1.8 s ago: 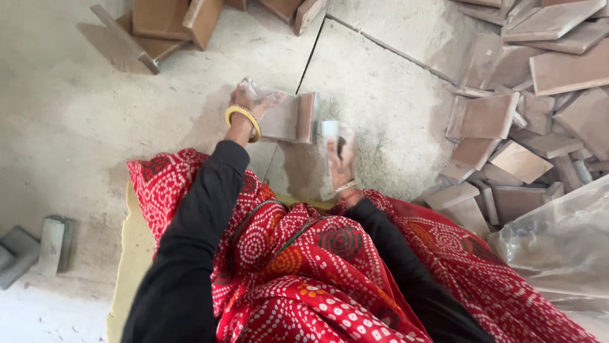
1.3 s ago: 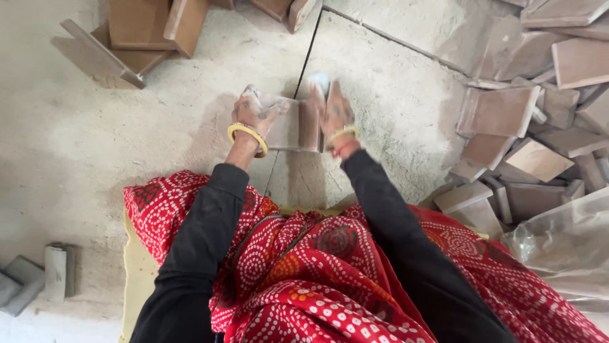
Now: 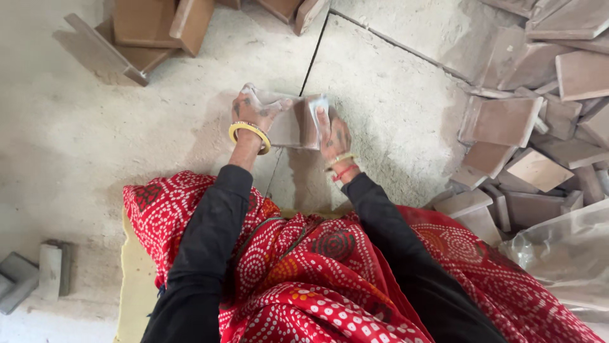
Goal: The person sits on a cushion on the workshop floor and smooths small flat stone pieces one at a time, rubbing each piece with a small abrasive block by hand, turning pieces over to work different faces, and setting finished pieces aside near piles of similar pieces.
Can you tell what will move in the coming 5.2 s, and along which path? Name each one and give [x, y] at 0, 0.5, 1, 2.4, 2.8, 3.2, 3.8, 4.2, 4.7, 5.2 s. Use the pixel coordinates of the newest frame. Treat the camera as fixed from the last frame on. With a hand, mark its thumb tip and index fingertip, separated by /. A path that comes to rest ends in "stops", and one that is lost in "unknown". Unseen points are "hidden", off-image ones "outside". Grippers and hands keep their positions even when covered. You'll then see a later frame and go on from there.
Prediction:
T-shaped brown stone piece: [286, 122] [287, 120] [291, 119] [306, 96] [312, 103] [307, 102] [313, 101] [307, 101] [318, 99] [340, 110]
pale blue abrasive block: [320, 114] [319, 120] [323, 131] [334, 94] [336, 117] [328, 82] [336, 91] [329, 93] [344, 85] [367, 113]
left hand: [288, 103]/[258, 97] [286, 101]/[254, 97] [287, 99]/[252, 87] [320, 98]/[293, 90] [319, 100]/[296, 94] [310, 97]/[285, 93] [318, 99]/[295, 92] [313, 97]/[290, 92] [328, 95]/[317, 82] [346, 113]/[336, 94]
right hand: [317, 115]/[317, 95] [319, 131]/[318, 104] [327, 139]/[323, 108] [338, 86]/[342, 81] [337, 114]/[347, 101] [330, 76]/[332, 78] [335, 98]/[335, 76] [329, 95]/[324, 66] [332, 90]/[341, 80] [364, 110]/[382, 100]

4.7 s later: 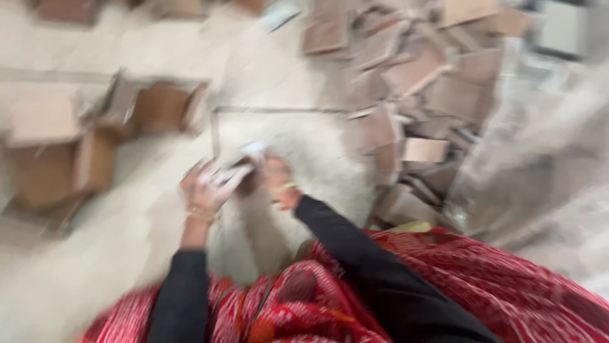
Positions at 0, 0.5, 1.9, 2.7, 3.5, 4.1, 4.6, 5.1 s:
T-shaped brown stone piece: [235, 177] [256, 178] [244, 174] [237, 178] [230, 177] [233, 181] [224, 189] [231, 203]
pale blue abrasive block: [254, 156] [287, 168] [283, 196] [259, 174] [229, 148] [281, 193] [273, 184] [261, 196]
left hand: [241, 170]/[228, 165] [262, 178]/[247, 167] [249, 168]/[229, 167] [239, 172]/[221, 169] [229, 173]/[213, 173] [229, 189]/[223, 177] [229, 188]/[187, 171] [227, 186]/[201, 189]
right hand: [246, 164]/[251, 153] [282, 167]/[293, 152] [281, 191]/[287, 182] [260, 174]/[263, 164] [237, 149]/[225, 132] [276, 190]/[282, 189] [268, 171]/[274, 177] [259, 188]/[266, 191]

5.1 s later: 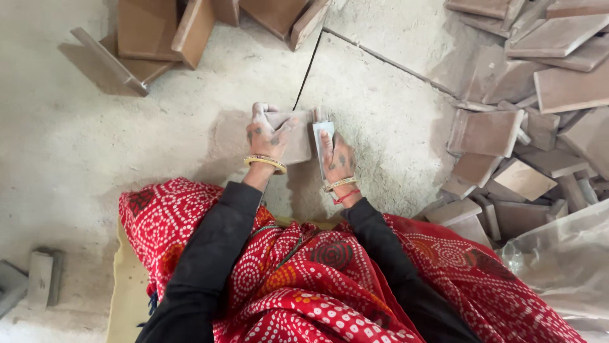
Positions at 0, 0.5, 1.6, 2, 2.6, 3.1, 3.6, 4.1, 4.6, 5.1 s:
T-shaped brown stone piece: [293, 136] [293, 137] [309, 134] [323, 130] [322, 138] [325, 142] [327, 135] [313, 140] [315, 132] [293, 138]
pale blue abrasive block: [323, 143] [323, 137] [336, 127] [353, 144] [341, 128] [341, 123] [348, 169] [331, 118] [343, 167] [317, 129]
left hand: [297, 118]/[272, 109] [297, 119]/[280, 117] [306, 111]/[293, 106] [324, 114]/[313, 104] [328, 115]/[318, 113] [331, 118]/[323, 119] [327, 115]/[317, 114] [310, 133]/[303, 118] [305, 129]/[295, 111] [291, 119]/[278, 117]
right hand: [326, 135]/[328, 140] [326, 135]/[332, 130] [340, 138]/[337, 118] [348, 150]/[364, 142] [343, 140]/[344, 120] [338, 126]/[354, 109] [351, 172]/[349, 160] [330, 120]/[330, 114] [338, 163]/[346, 151] [317, 120]/[322, 121]

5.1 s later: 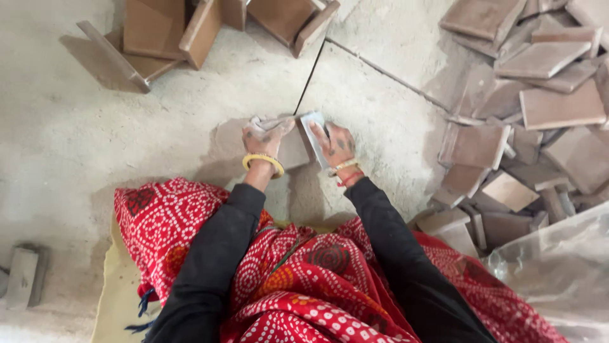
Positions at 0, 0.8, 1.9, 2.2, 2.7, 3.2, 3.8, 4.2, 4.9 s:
T-shaped brown stone piece: [290, 143] [316, 130] [321, 138] [327, 137] [329, 141] [331, 140] [316, 138] [313, 136] [304, 139]
pale blue abrasive block: [315, 135] [343, 169] [337, 109] [347, 172] [347, 122] [342, 112] [331, 117] [336, 141] [351, 149]
left hand: [289, 124]/[276, 121] [314, 140]/[307, 118] [323, 147]/[321, 137] [328, 146]/[324, 139] [337, 160]/[339, 153] [335, 151]/[333, 145] [317, 150]/[312, 137] [314, 148]/[309, 136] [308, 125]/[297, 116]
right hand: [315, 126]/[319, 127] [345, 165]/[338, 158] [345, 110]/[346, 104] [349, 161]/[351, 165] [344, 128]/[359, 120] [351, 126]/[337, 113] [337, 106]/[337, 116] [339, 135]/[339, 141] [353, 144]/[359, 153]

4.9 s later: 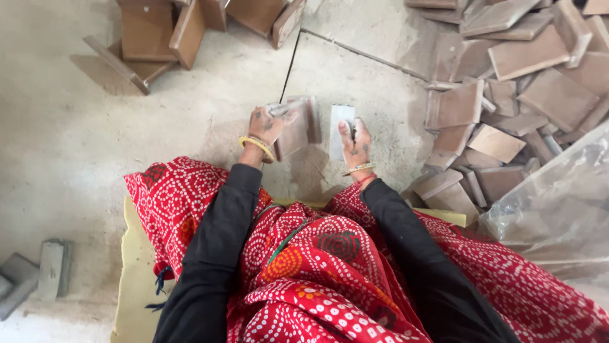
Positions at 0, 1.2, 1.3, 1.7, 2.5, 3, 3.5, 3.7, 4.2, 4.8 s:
T-shaped brown stone piece: [295, 127] [305, 126] [301, 123] [284, 122] [285, 124] [303, 110] [290, 129] [290, 133] [292, 126] [288, 125]
pale blue abrasive block: [341, 130] [319, 88] [321, 108] [331, 144] [309, 122] [341, 154] [320, 134] [315, 123] [322, 143] [311, 126]
left hand: [297, 112]/[286, 106] [310, 115]/[306, 102] [304, 109]/[302, 97] [277, 111]/[264, 102] [282, 112]/[261, 113] [292, 130]/[291, 113] [285, 123]/[269, 96] [286, 117]/[260, 110] [285, 112]/[259, 105] [285, 111]/[260, 98]
right hand: [341, 124]/[349, 133] [318, 96]/[330, 84] [322, 112]/[325, 96] [330, 141]/[333, 139] [317, 136]/[310, 116] [340, 139]/[339, 137] [327, 129]/[331, 126] [317, 113]/[322, 124] [321, 133]/[324, 133] [316, 122]/[313, 114]

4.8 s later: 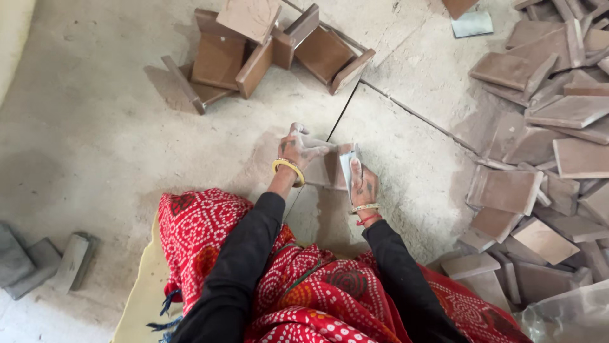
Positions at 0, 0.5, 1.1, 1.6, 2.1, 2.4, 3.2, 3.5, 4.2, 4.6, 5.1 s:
T-shaped brown stone piece: [325, 164] [332, 167] [346, 166] [338, 168] [341, 172] [322, 169] [326, 163] [323, 166] [340, 155] [339, 151] [342, 156]
pale blue abrasive block: [348, 171] [357, 190] [358, 149] [363, 197] [351, 147] [347, 163] [345, 187] [348, 164] [348, 205] [369, 166] [357, 143]
left hand: [327, 151]/[304, 132] [333, 152]/[321, 140] [362, 152]/[350, 149] [342, 157]/[334, 145] [342, 166]/[342, 150] [320, 161]/[316, 145] [323, 149]/[302, 138] [322, 148]/[300, 138] [336, 147]/[319, 132] [338, 157]/[329, 137] [344, 161]/[336, 146]
right hand: [355, 169]/[354, 159] [362, 178]/[361, 182] [354, 160]/[369, 149] [364, 191]/[372, 196] [352, 148]/[360, 152] [350, 155]/[362, 151] [348, 172]/[348, 165] [352, 151]/[349, 160] [351, 202]/[359, 193] [374, 160]/[377, 162] [361, 141]/[363, 135]

